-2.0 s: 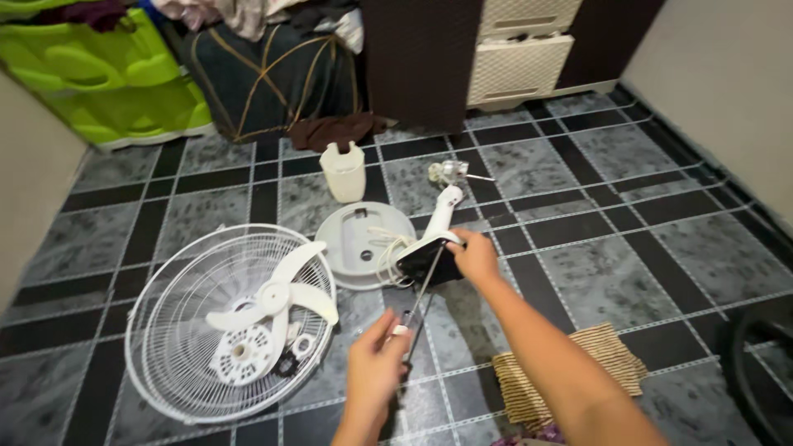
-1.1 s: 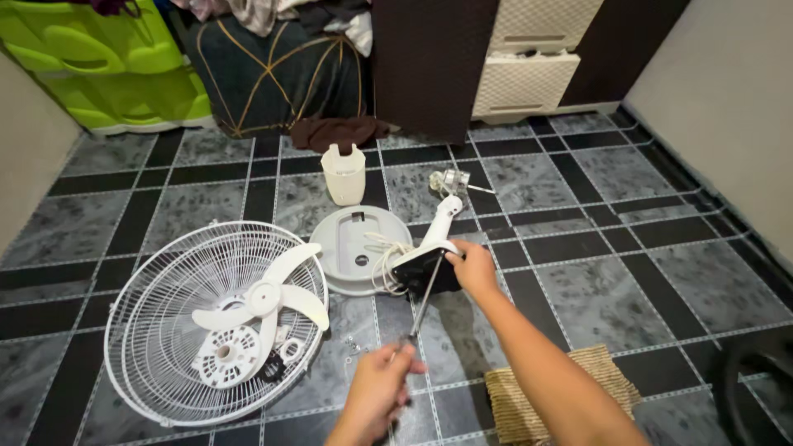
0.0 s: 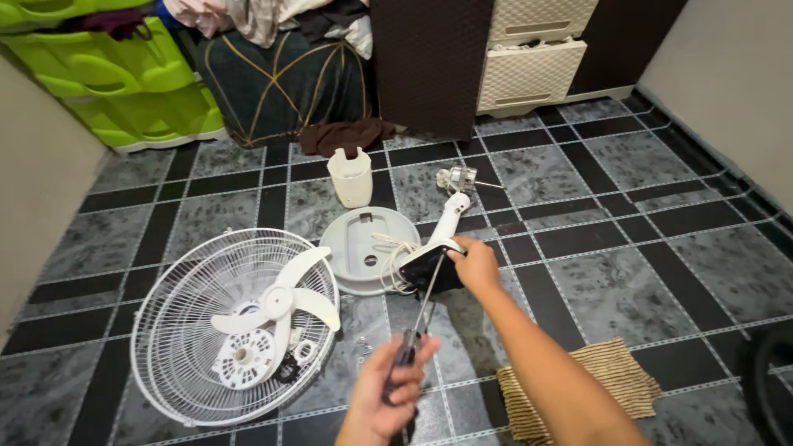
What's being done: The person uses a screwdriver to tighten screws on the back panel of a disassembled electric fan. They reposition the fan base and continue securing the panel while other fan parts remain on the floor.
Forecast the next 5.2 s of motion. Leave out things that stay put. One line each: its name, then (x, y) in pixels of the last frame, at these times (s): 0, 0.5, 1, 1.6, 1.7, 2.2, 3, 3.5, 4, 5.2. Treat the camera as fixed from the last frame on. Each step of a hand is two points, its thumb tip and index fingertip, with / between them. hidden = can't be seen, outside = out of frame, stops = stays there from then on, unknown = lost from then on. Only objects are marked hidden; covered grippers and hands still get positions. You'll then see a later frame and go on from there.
long screwdriver with dark handle: (418, 322) (410, 319) (413, 324) (419, 325) (417, 321) (413, 319) (420, 328) (408, 322) (391, 369) (390, 370)
left hand: (419, 355)/(414, 330) (401, 348)/(392, 321) (400, 355)/(390, 327) (410, 356)/(401, 328) (408, 355)/(403, 331) (403, 349)/(393, 323) (407, 344)/(413, 333) (405, 353)/(399, 324) (392, 405)/(382, 381) (352, 368)/(351, 357)
right hand: (450, 253)/(453, 240) (452, 253)/(456, 239) (452, 256)/(456, 243) (453, 258)/(456, 244) (453, 258)/(457, 244) (454, 256)/(458, 242) (454, 258)/(457, 244) (453, 261)/(457, 247) (453, 259)/(466, 240) (455, 292)/(460, 256)

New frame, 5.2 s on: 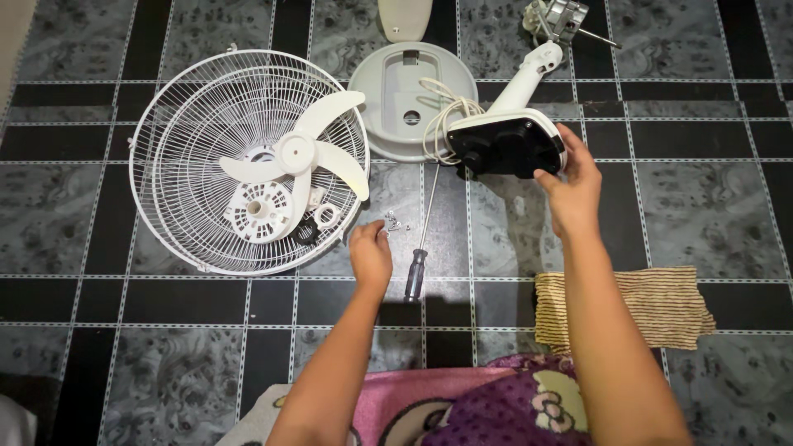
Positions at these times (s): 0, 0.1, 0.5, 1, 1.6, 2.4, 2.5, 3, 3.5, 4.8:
white fan body with black back panel and motor: (507, 128) (505, 129) (503, 131) (519, 119) (532, 103) (508, 108) (507, 108) (505, 110) (504, 110) (497, 116)
left hand: (382, 233)/(382, 222) (388, 231)/(386, 221) (394, 225)/(390, 222) (441, 203)/(439, 200) (544, 123)/(545, 115) (506, 119)/(506, 110) (506, 119)/(506, 109) (508, 120)/(499, 112) (509, 122)/(502, 114) (442, 223)/(439, 213)
right hand: (532, 176)/(557, 128) (532, 176)/(556, 127) (531, 179)/(555, 132) (535, 170)/(561, 140) (533, 137)/(567, 93) (502, 132)/(528, 94) (501, 132)/(527, 95) (517, 123)/(522, 102) stops

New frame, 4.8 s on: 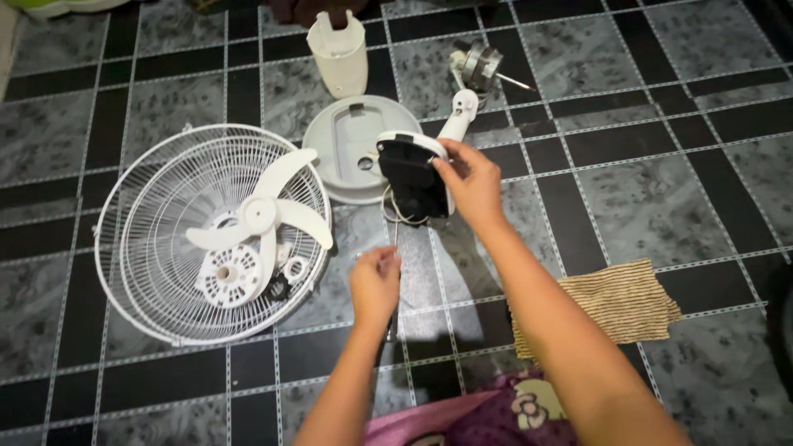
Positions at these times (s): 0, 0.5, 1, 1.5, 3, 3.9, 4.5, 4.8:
long screwdriver with dark handle: (395, 279) (383, 283) (371, 275) (324, 240) (349, 258) (349, 260) (347, 287) (361, 309)
left hand: (395, 259)/(391, 250) (400, 316)/(380, 285) (378, 294)/(378, 283) (327, 281)/(325, 266) (337, 294)/(336, 276) (341, 294)/(338, 276) (361, 308)/(350, 286) (358, 306)/(355, 284)

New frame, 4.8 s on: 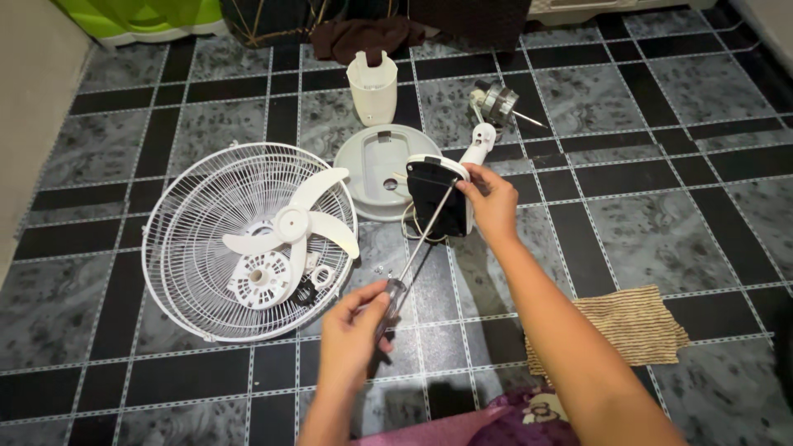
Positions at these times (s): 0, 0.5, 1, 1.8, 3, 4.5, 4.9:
long screwdriver with dark handle: (409, 265) (413, 252) (409, 256) (422, 254) (427, 266) (431, 258) (427, 252)
left hand: (384, 300)/(381, 282) (404, 288)/(393, 261) (380, 299)/(383, 262) (403, 295)/(398, 260) (419, 292)/(419, 275) (427, 293)/(418, 268) (402, 274)/(404, 259)

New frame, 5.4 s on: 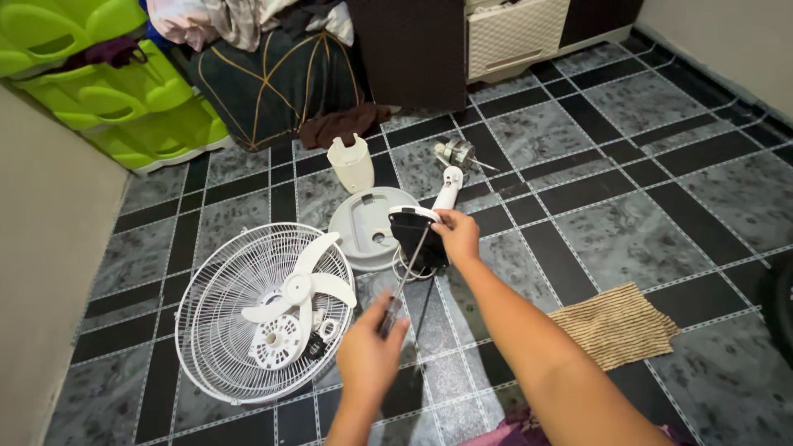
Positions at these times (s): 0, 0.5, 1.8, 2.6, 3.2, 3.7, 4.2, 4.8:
long screwdriver with dark handle: (399, 290) (399, 291) (406, 294) (415, 299) (413, 300) (413, 305) (419, 304) (415, 298)
left hand: (394, 317)/(385, 297) (401, 323)/(388, 303) (401, 322)/(392, 305) (415, 318)/(404, 304) (412, 322)/(398, 303) (411, 329)/(405, 314) (401, 324)/(413, 317) (413, 327)/(407, 311)

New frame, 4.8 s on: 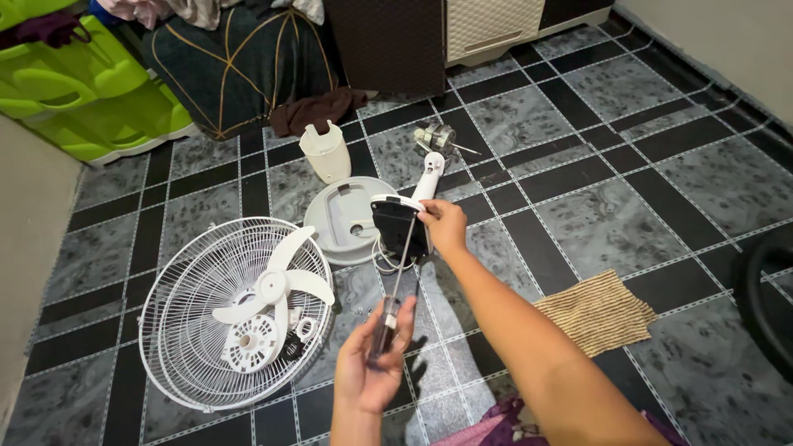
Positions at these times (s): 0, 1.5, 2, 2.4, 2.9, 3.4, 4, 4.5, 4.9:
long screwdriver with dark handle: (395, 292) (402, 297) (392, 290) (392, 294) (393, 310) (394, 335) (396, 325) (397, 332) (397, 332)
left hand: (395, 323)/(388, 306) (404, 326)/(396, 300) (371, 308)/(385, 296) (396, 318)/(387, 298) (393, 347)/(385, 324) (399, 369)/(387, 349) (402, 351)/(391, 333) (355, 330)/(352, 318) (358, 323)/(356, 313)

